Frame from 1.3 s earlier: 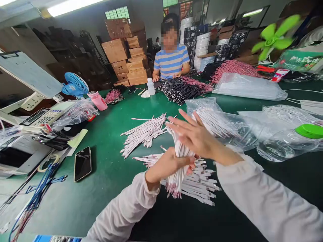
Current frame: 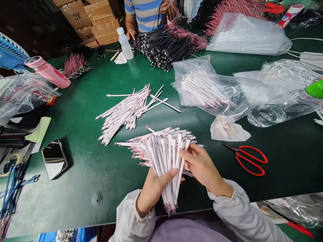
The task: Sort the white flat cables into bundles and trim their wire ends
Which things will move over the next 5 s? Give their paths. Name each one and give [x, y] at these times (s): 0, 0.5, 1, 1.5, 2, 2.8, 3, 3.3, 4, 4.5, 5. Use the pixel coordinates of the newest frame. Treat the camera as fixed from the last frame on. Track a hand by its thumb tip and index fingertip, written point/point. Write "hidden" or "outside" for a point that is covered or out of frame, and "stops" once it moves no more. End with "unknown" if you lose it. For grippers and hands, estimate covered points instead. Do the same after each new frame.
bundle of white flat cables: [168, 168] [168, 168] [170, 172] [170, 170] [172, 171] [171, 170] [171, 170] [172, 171] [173, 171] [173, 170] [175, 174]
left hand: [178, 169]/[176, 164] [179, 171]/[177, 163] [179, 172]/[178, 169] [173, 167]/[170, 155] [175, 170]/[175, 167] [171, 167]/[169, 156] [169, 166]/[169, 165] [175, 170]/[172, 170] [177, 169]/[177, 169] [173, 167]/[173, 158] [178, 172]/[175, 175]
right hand: [179, 150]/[179, 152] [179, 149]/[176, 152] [177, 152]/[175, 155] [178, 148]/[178, 157] [176, 152]/[182, 159] [178, 150]/[173, 157] [184, 144]/[180, 151] [175, 154]/[179, 157] [175, 153]/[174, 154] [175, 151]/[178, 157] [174, 156]/[183, 164]

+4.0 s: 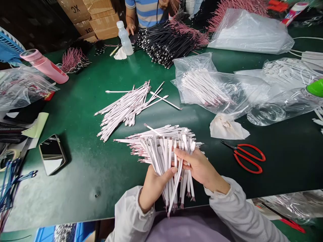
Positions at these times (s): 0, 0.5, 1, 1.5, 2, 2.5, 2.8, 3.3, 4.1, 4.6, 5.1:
left hand: [176, 166]/[176, 166] [172, 164]/[172, 155] [177, 168]/[174, 172] [171, 163]/[169, 155] [174, 166]/[174, 160] [170, 162]/[171, 153] [173, 165]/[173, 168] [170, 162]/[170, 159] [173, 163]/[172, 163] [169, 160]/[172, 158] [181, 170]/[177, 173]
right hand: [174, 149]/[174, 150] [175, 148]/[177, 154] [174, 153]/[182, 160] [174, 150]/[173, 148] [171, 152]/[168, 151] [172, 152]/[171, 150] [171, 156]/[170, 156] [171, 154]/[171, 154] [177, 149]/[176, 156] [179, 149]/[179, 159] [173, 157]/[182, 165]

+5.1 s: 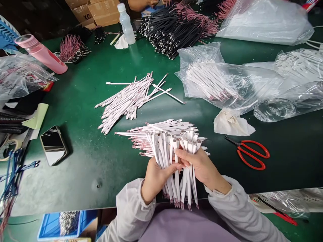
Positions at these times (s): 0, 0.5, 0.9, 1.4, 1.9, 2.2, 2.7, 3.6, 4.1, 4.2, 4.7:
left hand: [183, 164]/[179, 167] [172, 155]/[172, 151] [176, 159]/[174, 153] [176, 158]/[173, 158] [168, 154]/[171, 156] [171, 155]/[172, 149] [175, 157]/[173, 152] [170, 157]/[170, 162] [176, 160]/[173, 157] [176, 159]/[173, 157] [177, 164]/[169, 156]
right hand: [175, 151]/[185, 159] [176, 149]/[183, 154] [177, 149]/[178, 151] [177, 149]/[182, 154] [177, 152]/[177, 154] [178, 150]/[180, 146] [177, 149]/[181, 152] [178, 150]/[176, 150] [175, 154]/[181, 156] [175, 154]/[179, 155] [173, 160]/[171, 158]

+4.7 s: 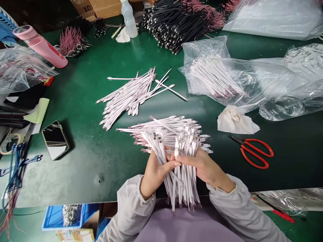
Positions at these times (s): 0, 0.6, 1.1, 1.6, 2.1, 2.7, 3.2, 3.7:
bundle of white flat cables: [182, 167] [183, 167] [184, 166] [183, 167] [184, 173] [208, 198] [185, 200] [187, 191]
left hand: [180, 161]/[171, 152] [177, 157]/[174, 157] [177, 163]/[175, 164] [178, 163]/[175, 161] [189, 177]/[187, 166] [221, 203]/[216, 179] [180, 199]/[191, 185] [185, 192]/[184, 180]
right hand: [176, 156]/[174, 155] [179, 150]/[180, 147] [179, 150]/[176, 137] [175, 155]/[172, 143] [176, 157]/[173, 147] [193, 174]/[186, 164] [197, 192]/[190, 185] [197, 183]/[183, 160]

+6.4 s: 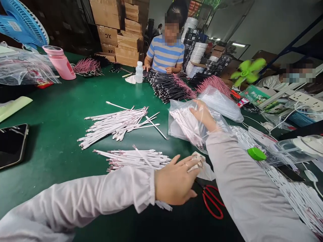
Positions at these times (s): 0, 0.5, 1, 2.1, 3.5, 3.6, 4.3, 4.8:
bundle of white flat cables: [191, 124] [171, 120] stops
bundle of white flat cables: [139, 157] [139, 157] hidden [167, 159] [187, 150] [188, 150] [181, 143] [182, 141]
single white flat cable: hidden hidden hidden hidden [160, 164] [159, 160] [163, 141] [163, 141]
right hand: [190, 107]/[191, 100] [194, 145]/[199, 151] unknown

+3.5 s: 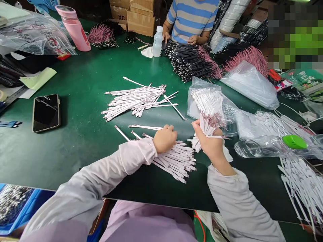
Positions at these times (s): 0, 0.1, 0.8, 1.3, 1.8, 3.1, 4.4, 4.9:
bundle of white flat cables: [207, 131] [209, 130] [206, 120] [208, 118] [209, 118] [212, 120] [211, 120] [214, 119]
single white flat cable: [177, 142] [176, 137] [189, 117] [189, 117] [190, 116] [191, 116] [190, 117] [178, 110]
left hand: [175, 141]/[174, 139] [178, 136]/[176, 136] [192, 120]/[188, 124] [191, 118]/[188, 123] [190, 117]/[189, 123] [190, 114]/[191, 118] [188, 116]/[189, 119] [186, 108]/[184, 109]
right hand: [195, 125]/[193, 127] [196, 123]/[195, 123] [196, 111]/[196, 116] [196, 110]/[198, 118] [197, 111]/[199, 119] [198, 116]/[197, 111] [193, 118]/[191, 116] [200, 112]/[198, 103]

